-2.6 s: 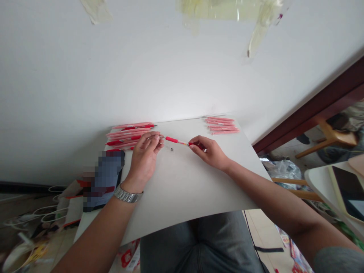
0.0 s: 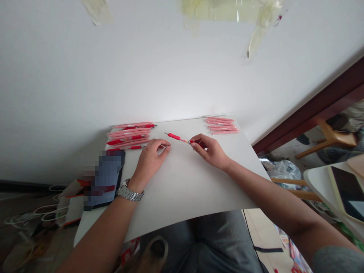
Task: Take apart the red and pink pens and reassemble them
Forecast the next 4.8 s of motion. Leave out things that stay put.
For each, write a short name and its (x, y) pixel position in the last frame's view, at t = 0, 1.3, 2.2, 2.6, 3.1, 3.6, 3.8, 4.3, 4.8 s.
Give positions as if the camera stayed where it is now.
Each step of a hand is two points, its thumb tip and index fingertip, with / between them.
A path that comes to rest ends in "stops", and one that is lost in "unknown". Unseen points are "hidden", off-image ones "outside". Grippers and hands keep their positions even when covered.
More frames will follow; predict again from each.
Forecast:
red retractable pen: (184, 140) (183, 142) (183, 142) (183, 142) (185, 142) (186, 141) (186, 140) (191, 135) (191, 136)
small silver pen tip cone: (169, 148) (165, 138) (165, 138) (166, 138) (168, 138) (169, 138) (169, 136) (175, 127) (176, 128)
left hand: (170, 147)/(170, 146) (162, 138)/(161, 136) (165, 139)/(164, 137) (166, 141)/(165, 137) (167, 141)/(166, 137) (169, 141)/(167, 137) (169, 138)/(168, 135) (176, 128)/(175, 126) (176, 130)/(175, 127)
right hand: (192, 144)/(191, 144) (191, 145)/(191, 146) (191, 146)/(191, 146) (192, 144)/(191, 146) (191, 148)/(193, 143) (191, 145)/(191, 141) (192, 145)/(194, 143) (196, 138)/(195, 142) (196, 136)/(195, 141)

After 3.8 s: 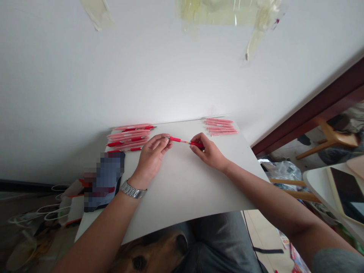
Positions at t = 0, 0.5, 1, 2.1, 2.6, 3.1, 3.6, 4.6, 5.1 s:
small silver pen tip cone: (168, 138) (175, 129) (175, 130) (175, 131) (173, 131) (174, 131) (174, 131) (171, 133) (171, 133)
left hand: (168, 140)/(167, 137) (175, 130)/(175, 127) (175, 131)/(175, 128) (174, 132)/(174, 128) (174, 132)/(173, 128) (174, 133)/(174, 129) (174, 132)/(174, 129) (176, 134)/(175, 131) (177, 135)/(176, 131)
right hand: (192, 147)/(194, 145) (195, 140)/(195, 143) (195, 138)/(195, 142) (195, 137)/(194, 143) (193, 143)/(196, 138) (193, 141)/(196, 137) (194, 141)/(194, 138) (193, 143)/(194, 143) (193, 142)/(194, 144)

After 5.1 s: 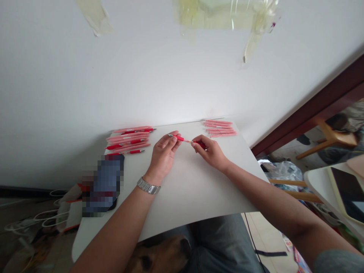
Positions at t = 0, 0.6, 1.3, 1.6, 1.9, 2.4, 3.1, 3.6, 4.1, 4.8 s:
red retractable pen: (188, 141) (188, 142) (188, 139) (189, 140) (188, 140) (186, 139) (196, 136) stops
small silver pen tip cone: (170, 136) (171, 134) (172, 135) (173, 135) (173, 136) (170, 135) (182, 143) (181, 144) (180, 145) (178, 142)
left hand: (176, 138)/(175, 134) (176, 138)/(176, 135) (171, 135)/(172, 132) (172, 135)/(173, 133) (172, 135)/(174, 133) (170, 134)/(170, 131) (185, 143)/(184, 141) (188, 146)/(185, 143) (187, 146)/(185, 142) (185, 143)/(181, 140)
right hand: (192, 144)/(193, 146) (192, 144)/(193, 149) (193, 145)/(193, 142) (193, 143)/(195, 144) (194, 143)/(195, 145) (193, 144)/(194, 141) (206, 128)/(203, 131) (218, 120)/(202, 131) (212, 123)/(204, 127) (212, 125)/(201, 127)

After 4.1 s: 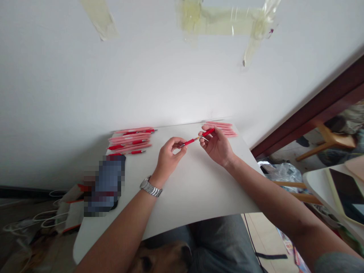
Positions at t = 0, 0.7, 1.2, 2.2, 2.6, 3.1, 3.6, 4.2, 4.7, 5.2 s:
small silver pen tip cone: (181, 146) (179, 143) (179, 143) (177, 139) (181, 139) (198, 120) (212, 126) (208, 127) hidden hidden
left hand: (188, 146)/(186, 143) (186, 144)/(182, 141) (186, 144)/(181, 141) (183, 141)/(179, 138) (185, 143)/(182, 140) (185, 143)/(183, 141) (190, 148)/(189, 146) (184, 144)/(183, 143) (184, 146)/(185, 145) (186, 147)/(186, 144)
right hand: (213, 125)/(204, 129) (212, 127)/(202, 128) (211, 127)/(204, 128) (199, 138)/(199, 138) (195, 147)/(193, 146) (198, 139)/(198, 139) (197, 141)/(196, 140) (209, 129)/(211, 125) (201, 138)/(200, 135) (197, 145)/(196, 144)

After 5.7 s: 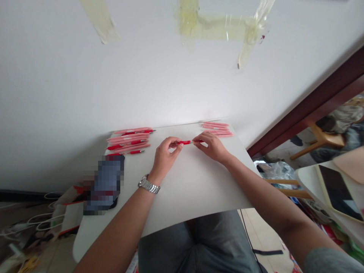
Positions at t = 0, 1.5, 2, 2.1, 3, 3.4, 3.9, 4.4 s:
red retractable pen: (193, 142) (220, 137) (219, 133) stops
right hand: (194, 143)/(193, 143) (220, 139)/(219, 138) (219, 135)/(216, 134) (219, 133)/(216, 133) (234, 134)/(236, 131) (233, 138)/(232, 143) (231, 135)/(230, 140) (232, 137)/(233, 136)

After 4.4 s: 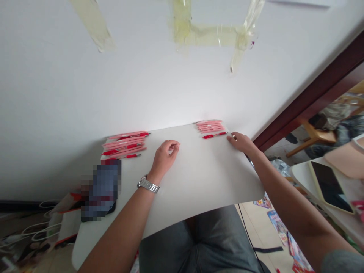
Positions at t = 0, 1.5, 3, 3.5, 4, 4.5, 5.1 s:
right hand: (228, 137)/(229, 137) (192, 143)/(199, 146) (192, 143)/(197, 146) (189, 142)/(194, 146) (182, 143)/(188, 146) (188, 145)/(194, 149) (222, 136)/(228, 132)

